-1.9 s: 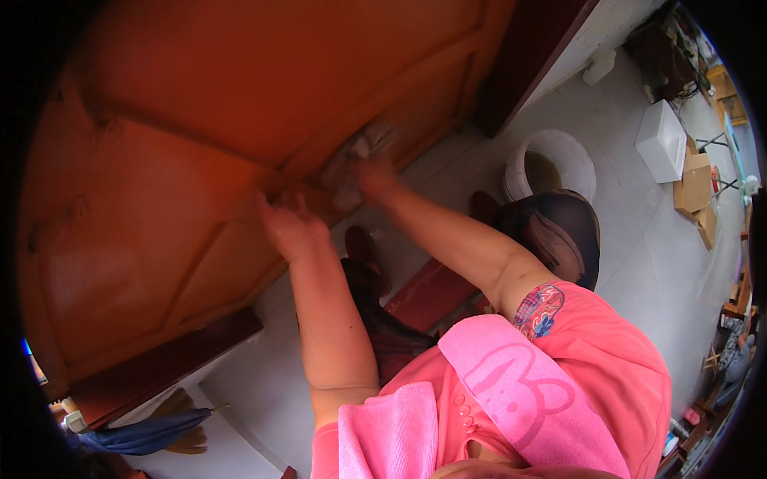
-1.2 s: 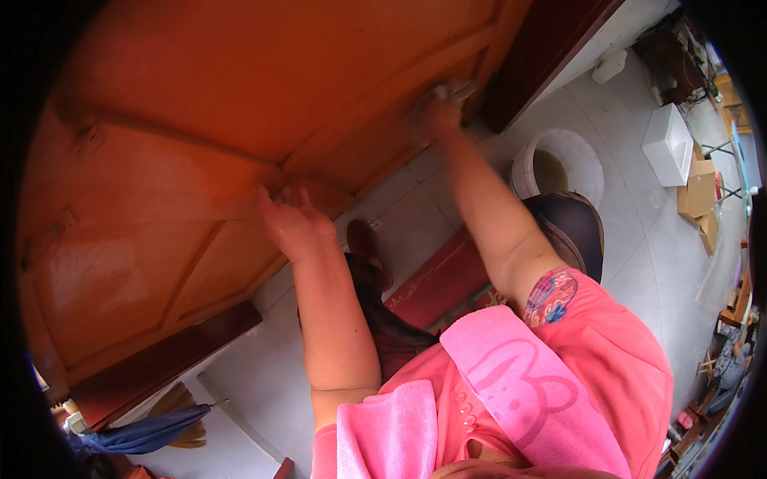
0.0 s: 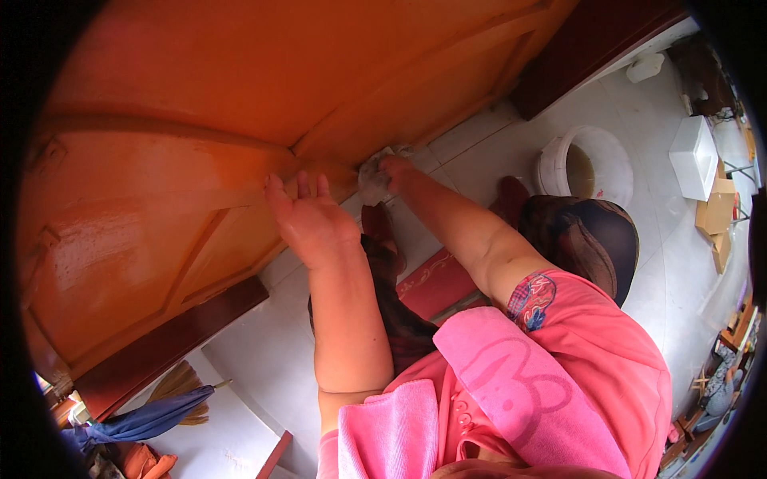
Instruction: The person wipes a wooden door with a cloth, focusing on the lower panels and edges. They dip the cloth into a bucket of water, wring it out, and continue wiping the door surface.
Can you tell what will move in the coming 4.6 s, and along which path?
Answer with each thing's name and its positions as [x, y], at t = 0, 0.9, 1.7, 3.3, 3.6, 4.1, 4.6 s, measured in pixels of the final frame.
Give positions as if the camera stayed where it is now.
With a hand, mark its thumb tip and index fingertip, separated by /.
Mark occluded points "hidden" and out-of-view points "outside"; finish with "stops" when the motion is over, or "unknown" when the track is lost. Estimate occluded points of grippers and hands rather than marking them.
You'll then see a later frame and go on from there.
grayish patterned cleaning cloth: [375, 176] [400, 151] [393, 160] [50, 184] [121, 163] [354, 157] [338, 151]
left hand: [269, 178]/[269, 182] [275, 171]/[279, 172] [345, 180]/[318, 155] unknown
right hand: [388, 151]/[388, 148] [397, 153]/[395, 150] [398, 161]/[377, 152] [461, 122]/[434, 105] [447, 131]/[424, 116] [432, 210]/[398, 181] [364, 187]/[351, 99]

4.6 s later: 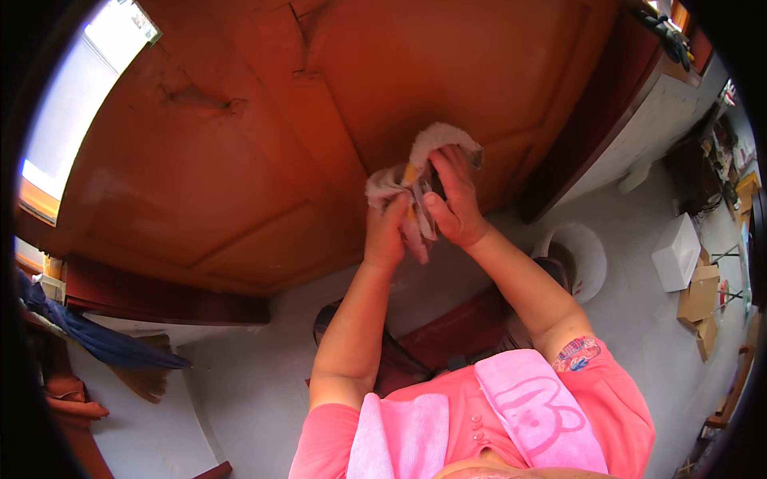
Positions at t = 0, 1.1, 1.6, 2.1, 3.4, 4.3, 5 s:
grayish patterned cleaning cloth: [413, 177] [367, 126] [364, 124] [362, 127] [354, 137] [356, 126] [379, 111]
left hand: [397, 192]/[402, 176] [362, 172]/[389, 154] [358, 174]/[385, 157] [358, 175]/[385, 158] [359, 179]/[384, 161] [356, 174]/[380, 155] [371, 173]/[391, 153]
right hand: [425, 193]/[431, 152] [359, 69]/[332, 42] [363, 69]/[332, 37] [365, 76]/[341, 42] [358, 83]/[335, 45] [349, 71]/[332, 42] [362, 71]/[337, 43]

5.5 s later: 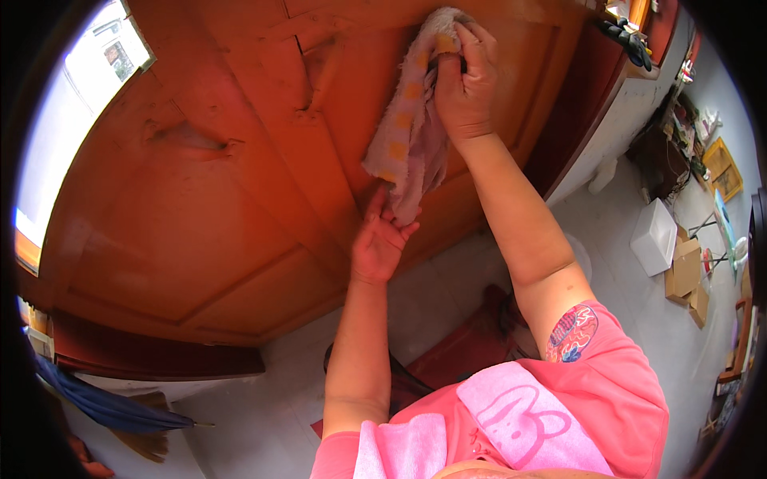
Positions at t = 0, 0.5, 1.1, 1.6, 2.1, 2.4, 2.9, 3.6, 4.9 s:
grayish patterned cleaning cloth: [415, 114] [366, 102] [377, 66] [389, 67] [459, 77] [477, 36] [498, 69] [515, 68] [418, 91]
left hand: [372, 213]/[387, 184] [372, 215]/[391, 193] [383, 213]/[401, 186] [391, 210]/[409, 187] [391, 213]/[408, 189] [392, 214]/[408, 190] stops
right hand: [441, 48]/[444, 22] [318, 42]/outside [323, 55]/[294, 18] [327, 55]/[299, 22] [470, 16]/outside [401, 33]/outside [529, 5]/outside [557, 6]/outside [381, 66]/[363, 24]

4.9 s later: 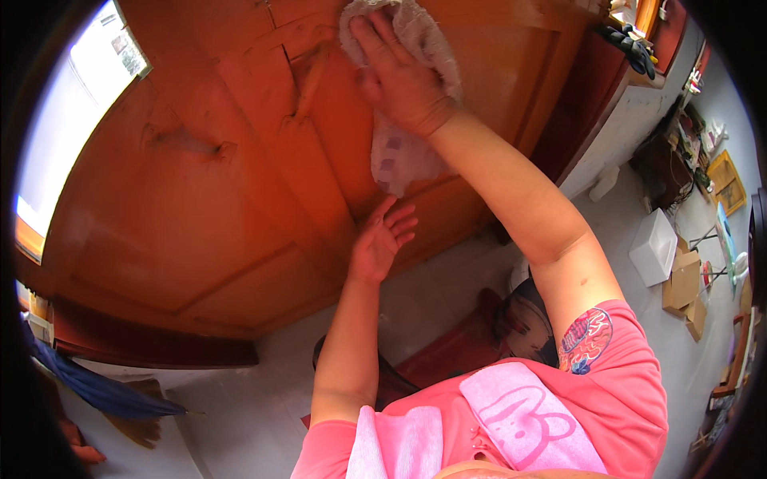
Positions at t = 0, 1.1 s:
grayish patterned cleaning cloth: [405, 96] [352, 184]
left hand: [377, 218]/[395, 196] [339, 221]/[355, 195]
right hand: [370, 70]/[351, 30] [351, 210]/[321, 201]

